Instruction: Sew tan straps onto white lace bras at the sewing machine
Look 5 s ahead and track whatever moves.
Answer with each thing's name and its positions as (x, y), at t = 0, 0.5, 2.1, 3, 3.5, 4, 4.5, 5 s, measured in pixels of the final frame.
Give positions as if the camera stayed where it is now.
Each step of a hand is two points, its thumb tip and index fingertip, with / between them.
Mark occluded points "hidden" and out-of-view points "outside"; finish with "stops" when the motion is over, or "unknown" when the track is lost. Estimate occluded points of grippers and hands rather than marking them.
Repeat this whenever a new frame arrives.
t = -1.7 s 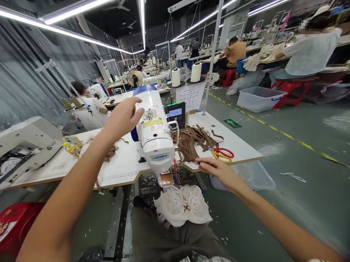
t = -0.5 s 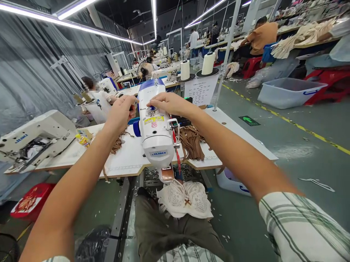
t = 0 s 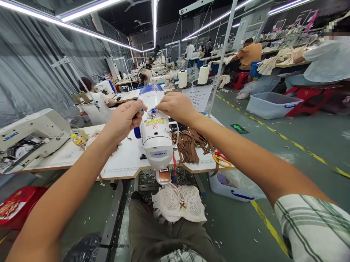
silver bobbin with white thread: (141, 111) (129, 114) (138, 104) (151, 114) (159, 150) (166, 181) (173, 209) hidden
metal bobbin case: hidden hidden hidden hidden hidden (155, 206) (172, 209) (175, 208)
left hand: (146, 100)/(146, 110) (133, 100)/(134, 111) (137, 99)/(138, 110) (148, 113)/(147, 117) (133, 151)/(134, 159) (161, 202)/(159, 204) (176, 215)/(176, 207) (176, 207)/(177, 200)
right hand: (157, 107)/(156, 110) (152, 108)/(153, 108) (146, 111)/(150, 112) (155, 111)/(155, 109) (140, 118)/(144, 114) (175, 198)/(173, 189) (176, 209)/(173, 207) (176, 214)/(178, 212)

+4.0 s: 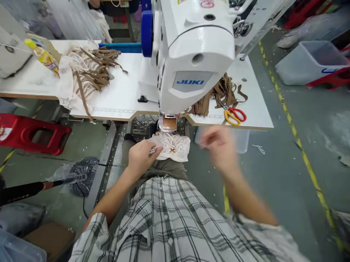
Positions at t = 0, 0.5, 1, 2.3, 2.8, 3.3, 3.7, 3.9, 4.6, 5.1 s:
silver bobbin with white thread: (175, 127) (170, 153) hidden hidden hidden hidden hidden hidden hidden hidden
metal bobbin case: (153, 151) (170, 154) (172, 153) (171, 149) (169, 146) (178, 150) (178, 151) (178, 152) (178, 153) (176, 148)
left hand: (161, 148)/(157, 148) (173, 159)/(175, 152) (173, 152)/(175, 146) (173, 146)/(170, 147) (169, 143)/(172, 137) (178, 148)/(181, 135) (186, 154)/(189, 137) (184, 155)/(187, 138) (179, 154)/(180, 133) (177, 152)/(175, 147)
right hand: (184, 146)/(181, 136) (175, 154)/(170, 152) (172, 157)/(173, 155) (173, 137)/(172, 142) unknown

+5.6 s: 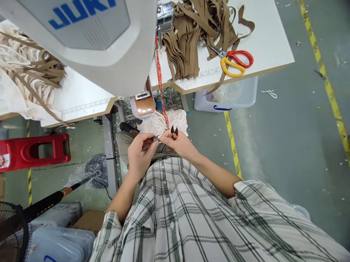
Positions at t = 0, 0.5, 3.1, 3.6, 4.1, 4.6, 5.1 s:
right hand: (160, 139)/(162, 144) (160, 138)/(161, 143) outside outside outside outside outside

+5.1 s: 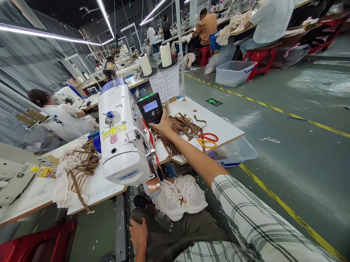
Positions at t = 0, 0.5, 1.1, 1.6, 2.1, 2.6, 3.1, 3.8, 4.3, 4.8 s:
small stack of white lace bras: (179, 197) (179, 197) (179, 197) (179, 197) (179, 197) (179, 197) (179, 197) (179, 197) (179, 197) (177, 208)
left hand: (141, 215)/(132, 218) (140, 216)/(131, 219) (140, 217)/(131, 219) (140, 217)/(131, 219) (140, 217)/(132, 219) (140, 217)/(131, 219) (140, 217)/(131, 219) (141, 216)/(131, 219) (143, 216)/(137, 213) (171, 211)/(177, 209)
right hand: (150, 124)/(162, 106) (151, 124)/(160, 107) (151, 124)/(161, 107) (151, 125)/(161, 107) (150, 124)/(160, 107) (150, 116)/(158, 107) (153, 115)/(157, 109) (152, 119)/(159, 108) (155, 128)/(165, 113) (174, 213)/(172, 196)

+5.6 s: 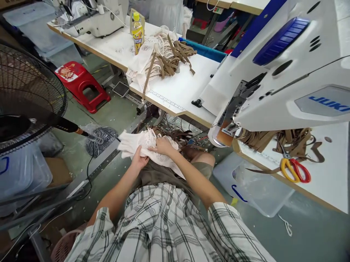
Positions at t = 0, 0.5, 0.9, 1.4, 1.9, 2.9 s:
small stack of white lace bras: (148, 147) (150, 144) (154, 129) (152, 128) (152, 128) hidden
pile of white bras with tan straps: (157, 58) (157, 58) (155, 56) (162, 70) (163, 97) (158, 145)
left hand: (142, 145)/(146, 145) (145, 143)/(143, 143) (135, 39)/(135, 49) (161, 56)/(157, 62) (149, 78)/(152, 85) (142, 142)/(150, 142)
right hand: (147, 148)/(156, 142) (152, 145)/(158, 141) (159, 110)/(159, 109) (168, 55)/(174, 64) (172, 99)/(172, 98) (169, 145)/(174, 155)

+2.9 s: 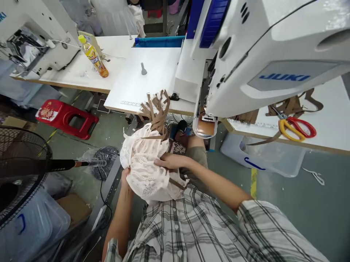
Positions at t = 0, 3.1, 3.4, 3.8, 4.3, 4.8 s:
pile of white bras with tan straps: (150, 159) (147, 157) (149, 167) (145, 164) (147, 162) (159, 155)
left hand: (130, 166)/(140, 160) (151, 162)/(154, 161) (150, 168)/(156, 165) (146, 175)/(152, 177) (142, 167)/(138, 174) (294, 206)/(251, 204)

